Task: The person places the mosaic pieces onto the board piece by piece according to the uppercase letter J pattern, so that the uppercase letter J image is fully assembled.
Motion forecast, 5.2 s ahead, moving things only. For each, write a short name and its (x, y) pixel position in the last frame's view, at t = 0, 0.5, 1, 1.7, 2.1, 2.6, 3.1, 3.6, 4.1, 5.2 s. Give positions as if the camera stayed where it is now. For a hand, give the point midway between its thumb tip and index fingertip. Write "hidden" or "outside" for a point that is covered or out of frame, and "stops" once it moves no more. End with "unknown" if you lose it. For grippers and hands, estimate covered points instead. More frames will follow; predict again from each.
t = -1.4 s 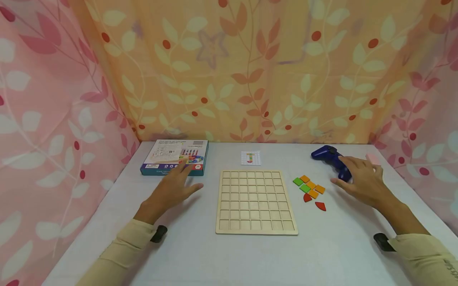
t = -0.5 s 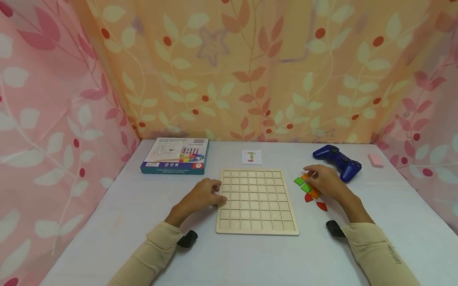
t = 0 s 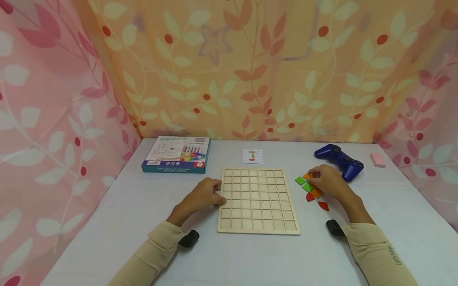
orange square tile: (307, 176) (292, 176) (270, 179) (246, 179) stops
right hand: (307, 179) (292, 177) (270, 180) (245, 181) (243, 181) (246, 180) (264, 178) (289, 176) (309, 180) (311, 182)

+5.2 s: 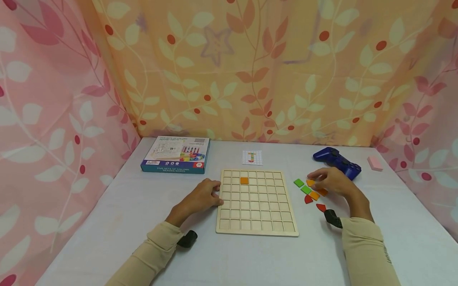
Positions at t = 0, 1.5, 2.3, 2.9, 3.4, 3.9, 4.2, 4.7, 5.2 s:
orange square tile: (311, 183) (266, 180) (261, 181) stops
green square tile: (298, 183) (298, 183) (298, 183) hidden hidden hidden (301, 181) (299, 180) (281, 178)
right hand: (310, 184) (264, 181) (261, 182) (275, 176) (290, 177) (295, 178) (299, 180) (299, 183) (281, 180)

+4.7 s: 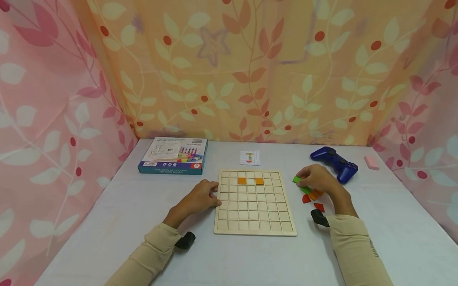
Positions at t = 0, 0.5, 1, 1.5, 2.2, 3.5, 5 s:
green square tile: (297, 180) (279, 178) (264, 177) (252, 180) stops
right hand: (296, 183) (278, 180) (264, 180) (250, 181) (250, 183) (310, 191) (309, 192)

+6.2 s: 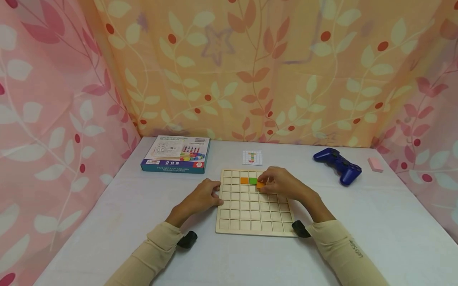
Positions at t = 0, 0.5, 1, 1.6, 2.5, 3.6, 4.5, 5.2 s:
green square tile: (309, 191) (309, 191) (309, 191) (309, 190) (310, 188) (306, 188) (268, 190) (255, 195)
right hand: (258, 187) (251, 189) (252, 190) (266, 188) (303, 190) (305, 192) (267, 193) (252, 198)

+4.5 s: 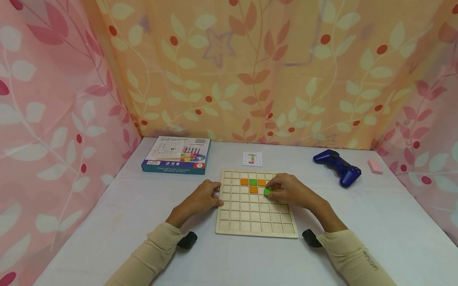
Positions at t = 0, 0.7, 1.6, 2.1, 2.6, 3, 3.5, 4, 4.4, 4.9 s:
orange square tile: (317, 198) (317, 198) (317, 198) (317, 198) (317, 198) (317, 199) (318, 198) (306, 198) (289, 199) (269, 202)
green square tile: (268, 191) (255, 196) stops
right hand: (267, 194) (252, 199) (259, 198) (285, 198) (309, 197) (316, 200) (318, 201) (305, 200) (288, 201) (268, 204)

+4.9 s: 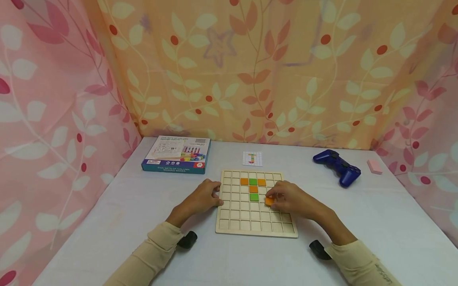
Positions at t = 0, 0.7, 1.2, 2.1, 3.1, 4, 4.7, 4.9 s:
orange square tile: (269, 202) (255, 204) stops
red quarter-circle tile: (308, 202) (308, 202) (308, 202) (308, 202) (305, 199) (305, 197) (301, 196) (300, 195)
right hand: (268, 204) (253, 207) (253, 208) (295, 192) (303, 200) (304, 201) (299, 201) (297, 199)

